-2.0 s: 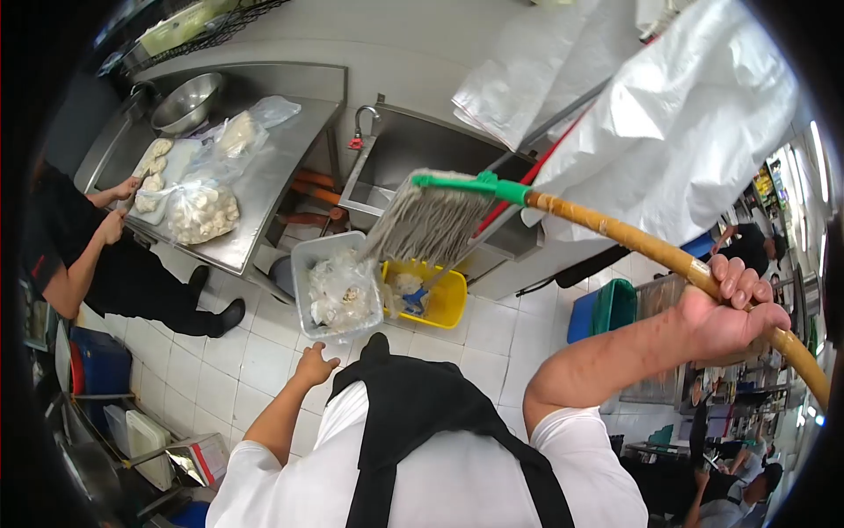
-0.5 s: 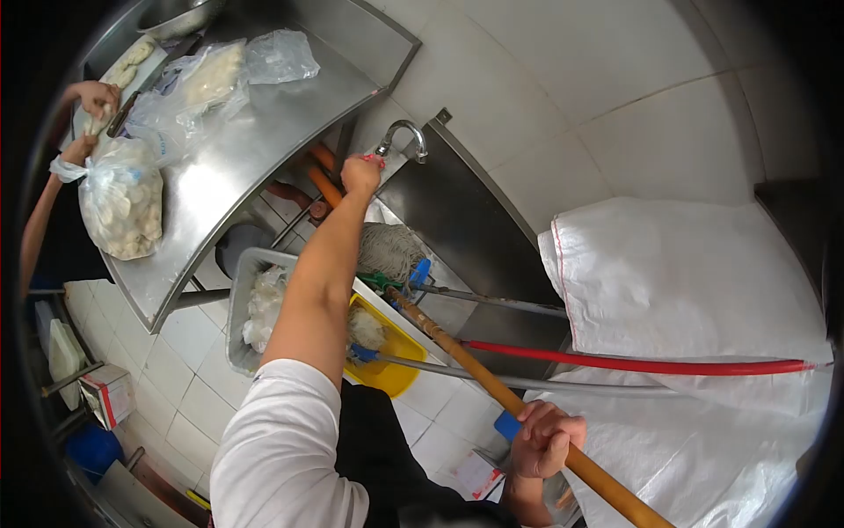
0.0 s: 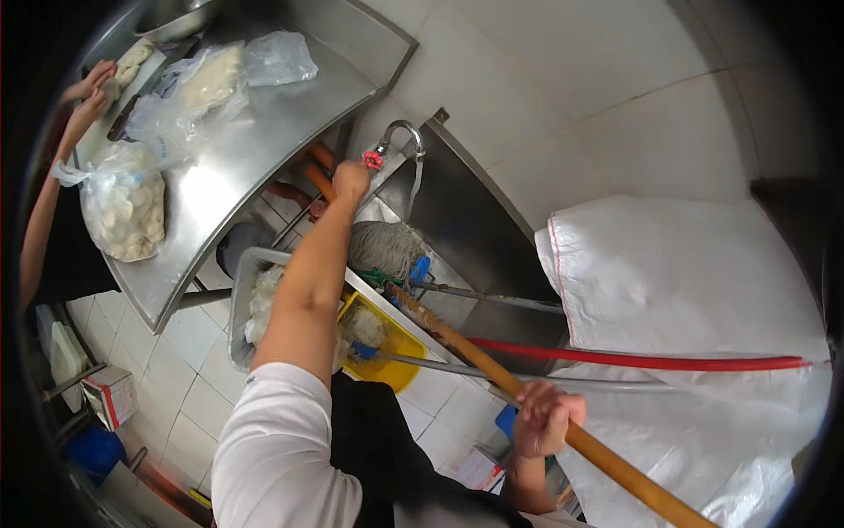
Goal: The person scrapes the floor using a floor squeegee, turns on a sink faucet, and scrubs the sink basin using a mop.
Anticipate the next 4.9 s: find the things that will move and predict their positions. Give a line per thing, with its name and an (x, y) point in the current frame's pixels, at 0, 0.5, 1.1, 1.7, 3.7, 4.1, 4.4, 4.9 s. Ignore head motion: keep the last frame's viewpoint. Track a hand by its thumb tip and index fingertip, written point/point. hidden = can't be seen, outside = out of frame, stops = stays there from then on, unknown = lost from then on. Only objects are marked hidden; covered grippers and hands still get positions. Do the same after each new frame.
string mop with wooden handle and green clamp: (485, 364) (582, 418) (367, 519) outside (445, 470) outside (450, 480) (436, 451)
chrome faucet with red knob: (381, 148) (388, 153) (388, 153) (388, 152) (482, 253) stops
left hand: (361, 160)/(358, 165) (375, 304)/(377, 295) unknown
right hand: (566, 408)/(552, 407) (547, 375)/(536, 380) (324, 426)/(340, 375) (397, 155)/(402, 146) (365, 343)/(370, 342) (351, 428)/(361, 425) (362, 361)/(366, 358) (359, 316)/(365, 319)

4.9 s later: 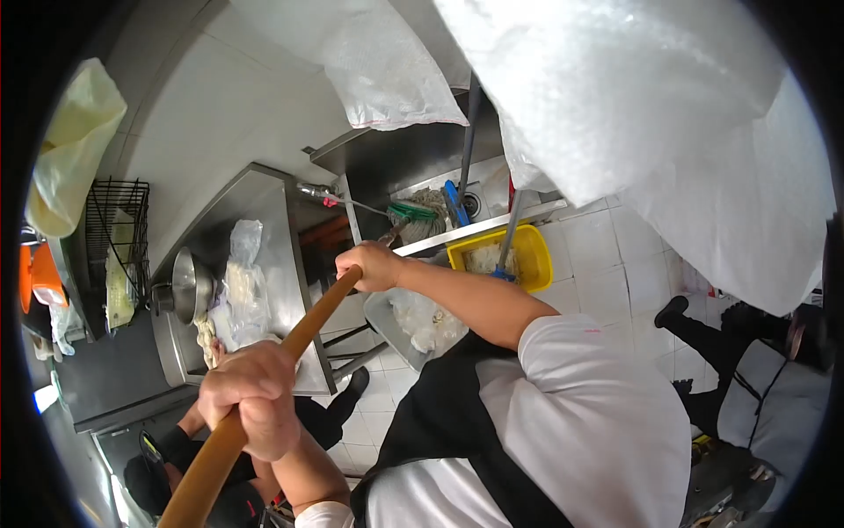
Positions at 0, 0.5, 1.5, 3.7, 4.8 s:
string mop with wooden handle and green clamp: (326, 306) (332, 292) (316, 302) (319, 368) (315, 322)
left hand: (259, 423)/(263, 402) (257, 400)/(258, 385) (212, 440)/(207, 438) unknown
right hand: (345, 277)/(347, 275) (344, 269)/(345, 267) (330, 289)/(331, 285) (317, 369)/(321, 353) (323, 308)/(335, 300)

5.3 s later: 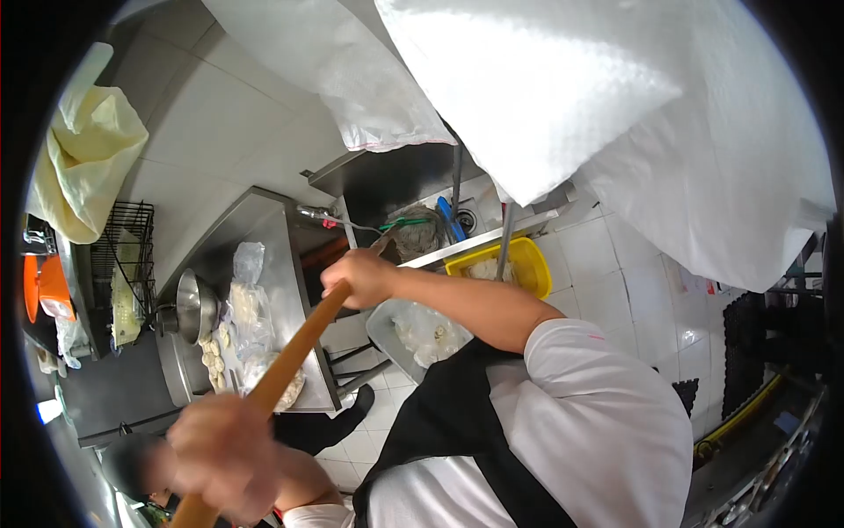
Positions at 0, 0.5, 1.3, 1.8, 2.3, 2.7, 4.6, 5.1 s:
string mop with wooden handle and green clamp: (324, 313) (276, 340) (283, 353) (291, 365) (301, 385) (316, 346) (303, 382) (344, 328)
blue floor squeegee with grey handle: (458, 172) (463, 126) (487, 91) (523, 215) stops
left hand: (222, 479)/(226, 468) (175, 429)/(190, 418) (200, 458)/(215, 445) (207, 465)/(225, 455) unknown
right hand: (333, 295)/(340, 289) (441, 162)/(452, 151) (467, 111)/(478, 105) (381, 285)/(372, 265) (312, 365)/(310, 355) (323, 326)/(338, 317) (313, 368)/(320, 360) (348, 299)/(363, 293)

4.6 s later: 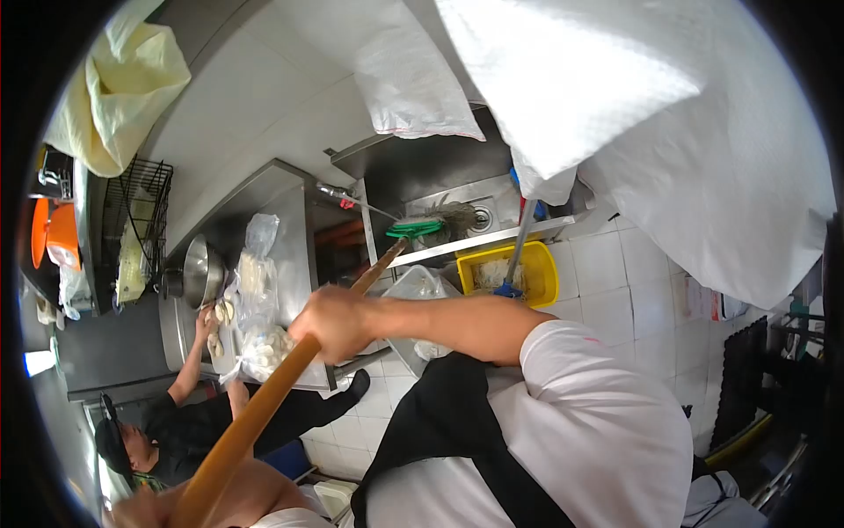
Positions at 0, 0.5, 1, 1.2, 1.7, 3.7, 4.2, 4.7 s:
string mop with wooden handle and green clamp: (307, 348) (354, 302) (338, 313) (349, 312) (361, 291) (328, 336) (356, 296) (353, 291)
left hand: outside (271, 369)/(288, 349) (232, 495)/(235, 483) (299, 433)/(284, 417) (349, 359)/(339, 349) outside (299, 379)/(300, 365) (261, 370)/(276, 379)
right hand: (316, 340)/(325, 333) (358, 277)/(374, 274) (343, 312)/(348, 306) (357, 289)/(371, 285) (363, 264)/(376, 263) (331, 329)/(335, 323) (370, 263)/(374, 261) (363, 262)/(369, 258)

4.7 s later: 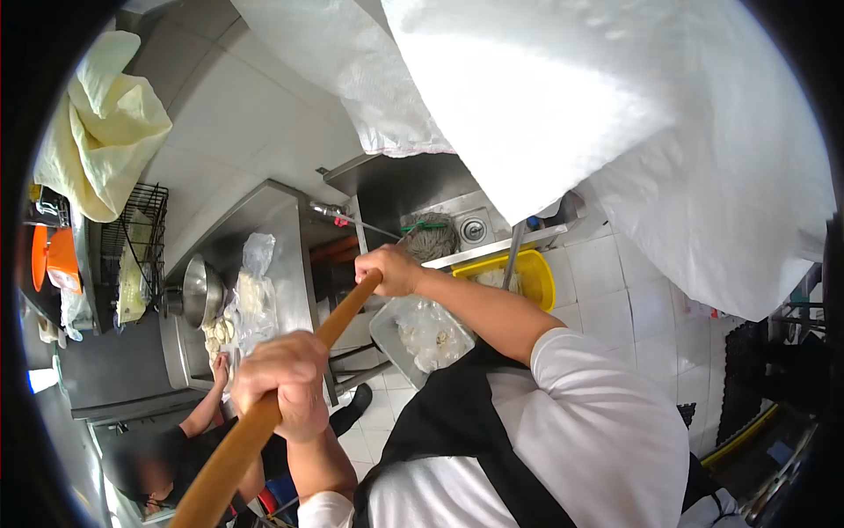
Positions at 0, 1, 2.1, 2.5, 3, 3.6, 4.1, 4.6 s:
string mop with wooden handle and green clamp: (346, 312) (332, 331) (319, 344) (314, 349) (333, 336) (316, 354) (322, 307) (333, 175)
left hand: (257, 393)/(272, 400) (223, 499)/(234, 481) unknown
right hand: (357, 281)/(362, 277) (336, 314)/(346, 309) unknown

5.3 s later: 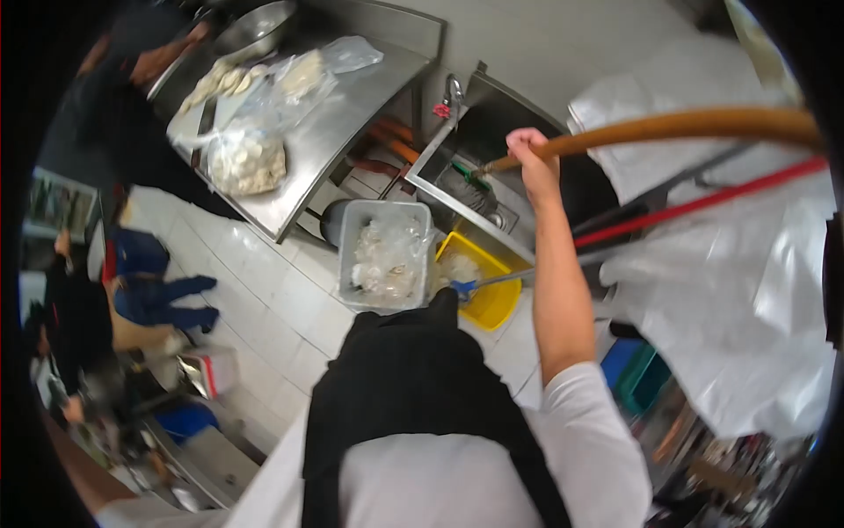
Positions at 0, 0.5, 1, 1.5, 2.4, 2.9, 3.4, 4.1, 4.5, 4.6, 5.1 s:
string mop with wooden handle and green clamp: (567, 145) (578, 122) (390, 175) (433, 189) (505, 215) (474, 196) (480, 190) (485, 199) (494, 193) (466, 194) (496, 189)
right hand: (509, 138)/(508, 138) (504, 130)/(503, 131) (397, 178)/(399, 174) (424, 179)/(430, 178) (428, 202)/(445, 200) (446, 175)/(454, 179) (452, 178)/(455, 181) (436, 183)/(443, 187) (452, 169)/(456, 173) (443, 176)/(450, 178) (434, 178)/(439, 179)

